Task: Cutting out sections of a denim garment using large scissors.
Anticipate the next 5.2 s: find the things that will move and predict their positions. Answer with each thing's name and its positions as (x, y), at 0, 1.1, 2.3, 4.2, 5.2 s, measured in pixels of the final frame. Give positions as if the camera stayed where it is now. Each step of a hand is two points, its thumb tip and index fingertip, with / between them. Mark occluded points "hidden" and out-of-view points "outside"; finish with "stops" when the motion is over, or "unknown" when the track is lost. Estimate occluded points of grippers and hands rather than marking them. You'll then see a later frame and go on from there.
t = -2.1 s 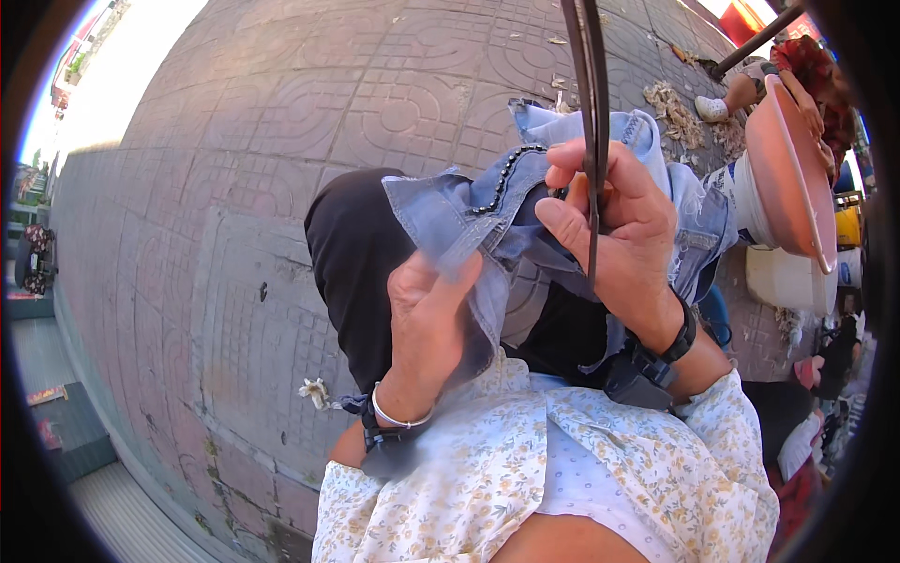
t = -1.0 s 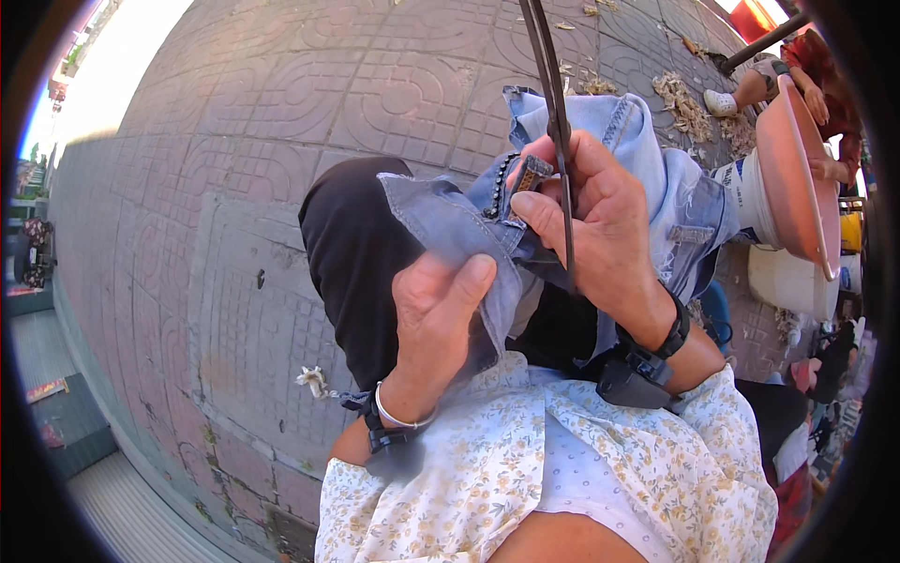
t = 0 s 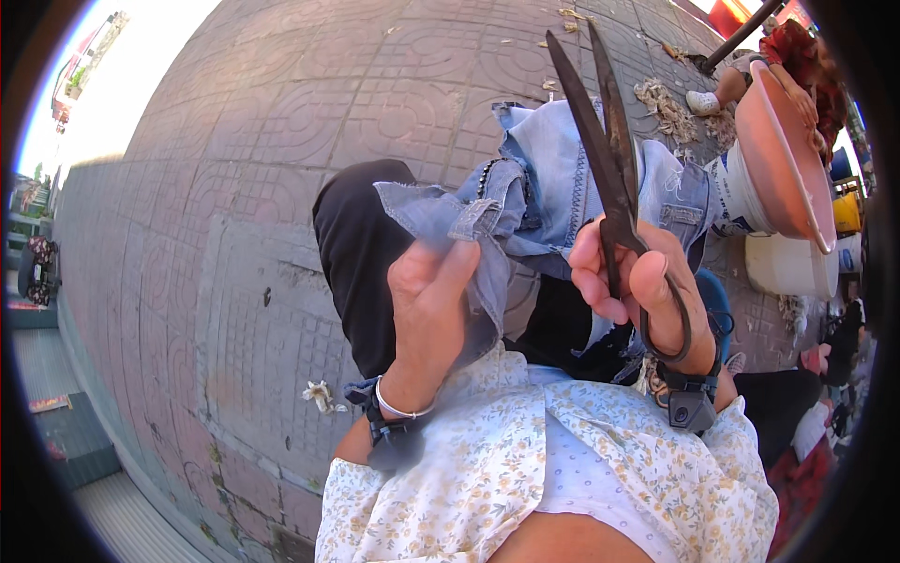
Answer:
large dark metal scissors: (619, 218) (562, 321) (577, 316) (587, 322) (585, 322)
light blue denim garment: (570, 176) (588, 196) (599, 197) (575, 197) (576, 195)
left hand: (468, 244)/(477, 223) (439, 244)/(458, 241) (535, 259)/(533, 257) (451, 225)/(517, 227) (454, 229)/(512, 224)
right hand: (665, 255)/(583, 261) (586, 360)/(574, 365) (602, 347)/(580, 365) (627, 332)/(582, 376) (636, 326)/(577, 377)

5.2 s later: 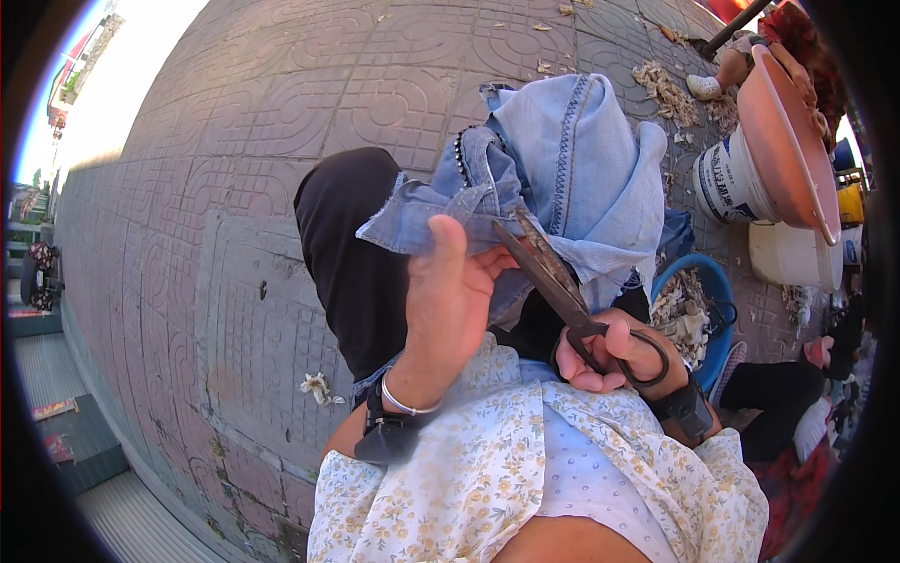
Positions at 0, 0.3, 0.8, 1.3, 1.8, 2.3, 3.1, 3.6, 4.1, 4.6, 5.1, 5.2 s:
large dark metal scissors: (575, 315) (559, 311) (546, 304) (534, 301) (544, 309) (545, 311) (610, 260) (551, 318) stops
light blue denim garment: (562, 180) (561, 181) (550, 178) (541, 178) (540, 179) (543, 177) stops
left hand: (431, 218)/(495, 212) (428, 220)/(502, 211) (432, 223)/(492, 200) (406, 226)/(482, 184) (408, 241)/(477, 192) (424, 235)/(459, 186) (444, 231)/(488, 215) (423, 233)/(468, 195) (432, 237)/(473, 195) (432, 236)/(474, 210) (433, 238)/(479, 205) (433, 239)/(480, 205)
right hand: (629, 321)/(568, 373) (591, 346)/(546, 362) (584, 343)/(532, 353) (560, 357)/(519, 348) (562, 361)/(533, 345) (580, 351)/(538, 360) (647, 311)/(574, 306) (622, 347)/(551, 378) (631, 329)/(554, 379) (641, 319)/(565, 379) (629, 322)/(562, 381) (628, 322)/(562, 381)

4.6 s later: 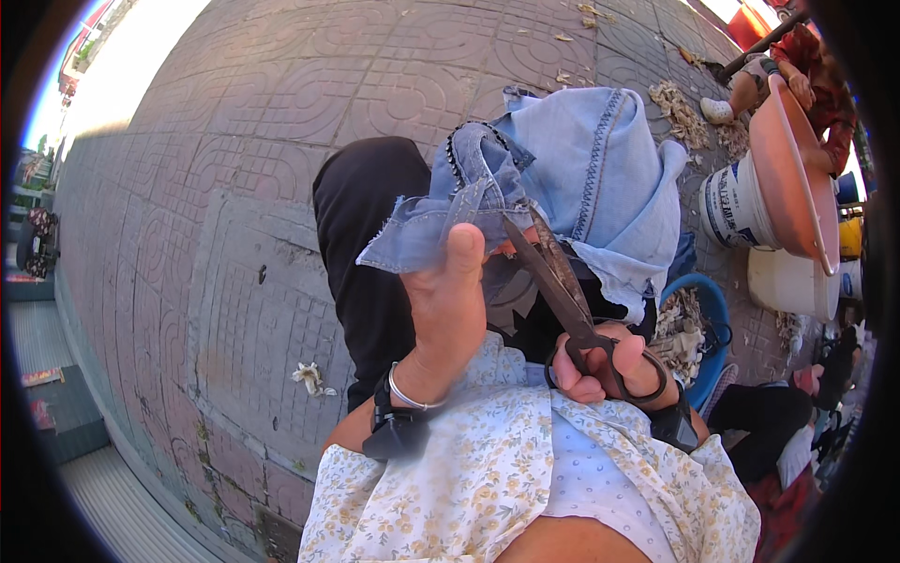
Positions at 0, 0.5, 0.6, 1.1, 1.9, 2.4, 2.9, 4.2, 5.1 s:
left hand: (457, 230)/(499, 208) (459, 231)/(505, 203) (459, 232)/(505, 203) (466, 230)/(507, 209) (462, 235)/(508, 216) (454, 234)/(492, 207) (469, 238)/(507, 204) (459, 232)/(496, 206) (487, 244)/(512, 213)
right hand: (654, 327)/(571, 383) (642, 330)/(569, 386) (641, 330)/(568, 386) (634, 333)/(566, 381) (649, 340)/(572, 367) (634, 336)/(570, 386) (608, 349)/(570, 383) (634, 335)/(565, 385) (629, 336)/(561, 385)

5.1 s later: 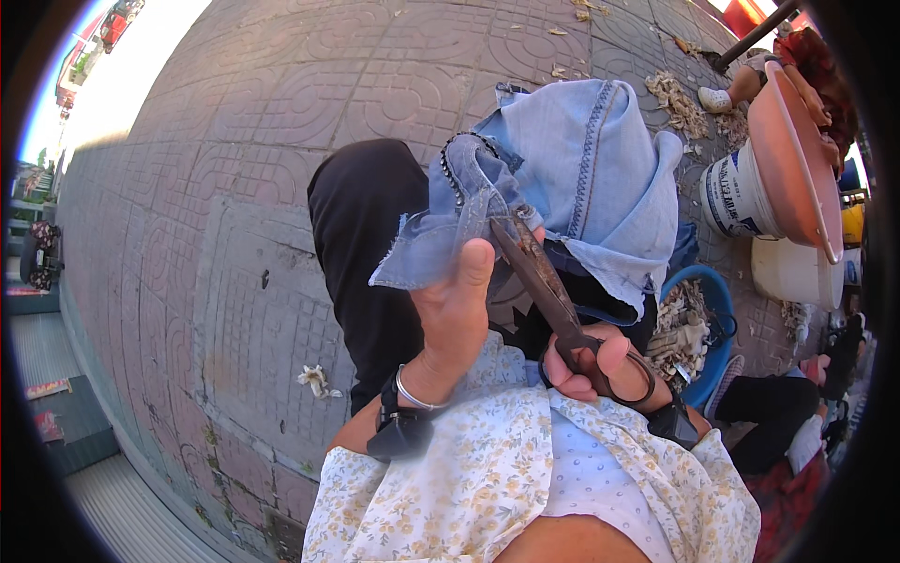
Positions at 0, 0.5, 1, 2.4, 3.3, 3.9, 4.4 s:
large dark metal scissors: (562, 318) (551, 320) (562, 305) (567, 321) (552, 321) (555, 323) (590, 289)
light blue denim garment: (571, 175) (572, 173) (576, 176) (576, 179) (575, 178) (576, 180) (590, 180)
left hand: (480, 243)/(506, 210) (474, 239)/(504, 216) (515, 263)/(525, 238) (424, 225)/(503, 215) (449, 235)/(507, 222) (469, 246)/(512, 225) (471, 236)/(520, 230)
right hand: (627, 332)/(561, 382) (588, 353)/(556, 380) (602, 337)/(558, 363) (635, 321)/(571, 384) (592, 341)/(554, 379) (604, 344)/(556, 385) (640, 304)/(574, 346)

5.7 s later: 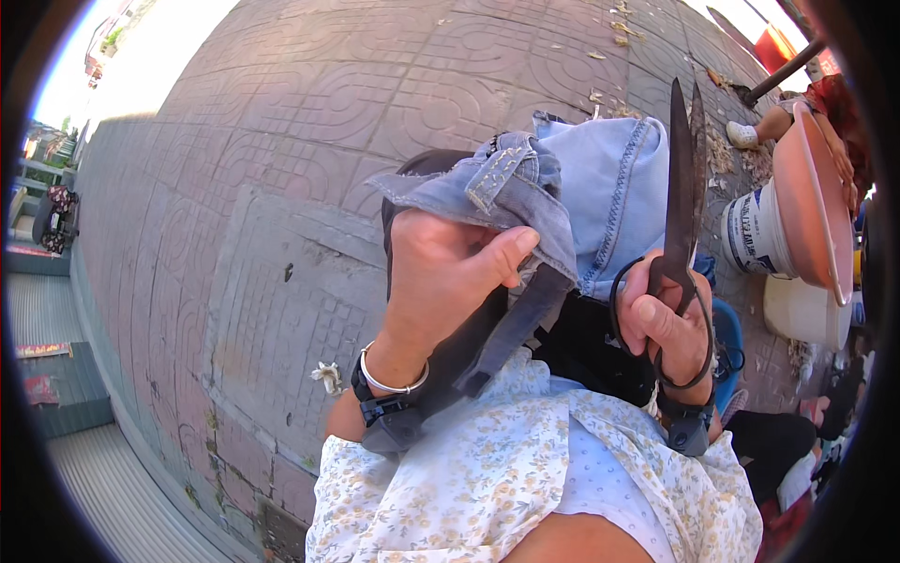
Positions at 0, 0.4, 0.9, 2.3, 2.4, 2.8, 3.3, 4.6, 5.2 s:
large dark metal scissors: (679, 251) (683, 249) (697, 233) (498, 41) (462, 35) (509, 14) (506, 34) outside (670, 2)
light blue denim garment: (584, 197) (584, 201) (585, 199) (572, 235) (587, 261) (499, 105) (565, 200) (649, 262) (649, 262)
narrow denim strip: hidden hidden hidden (474, 205) (469, 200) (578, 380) (358, 272) (631, 46) (610, 53)
left hand: (530, 233)/(525, 212) (504, 216)/(500, 193) (450, 130)/(452, 109) (523, 212)/(541, 216) (514, 201)/(534, 213) (486, 476)/(496, 463) (328, 281)/(387, 228) (613, 78)/(619, 87) (595, 52)/(604, 62)
right hand: (644, 301)/(634, 301) (650, 300)/(640, 297) (658, 267)/(652, 267) (481, 73)/(481, 73) (469, 80)/(475, 65) (494, 51)/(507, 41) (508, 77)/(518, 68) (677, 8)/(673, 2) (643, 27)/(641, 19)

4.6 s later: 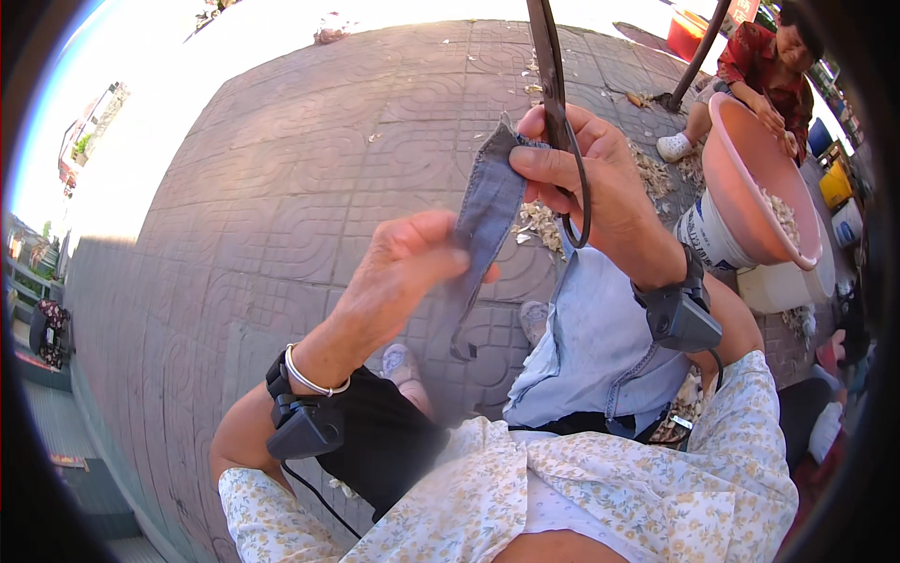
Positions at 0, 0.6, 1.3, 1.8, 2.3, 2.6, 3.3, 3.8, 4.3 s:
large dark metal scissors: (555, 113) (528, 128) (494, 155) (504, 150) (500, 144) (480, 154) (496, 134) (489, 129) (484, 130)
narrow denim strip: (488, 211) (480, 211) (461, 212) (462, 231) (437, 219) (433, 218) (432, 219) (451, 218) (440, 227)
left hand: (477, 249)/(491, 243) (464, 220)/(480, 216) (472, 234)/(461, 204) (438, 210)/(460, 208) (417, 196)/(431, 193) (423, 203)/(429, 192) (428, 207)/(417, 200) (432, 204)/(433, 201) (404, 185)/(427, 189)
right hand: (522, 156)/(524, 137) (504, 174)/(505, 157) (474, 214)/(480, 192) (477, 205)/(480, 184) (473, 206)/(480, 181) (464, 217)/(469, 183) (463, 191)/(476, 173) (464, 191)/(470, 164) (462, 193)/(459, 164)

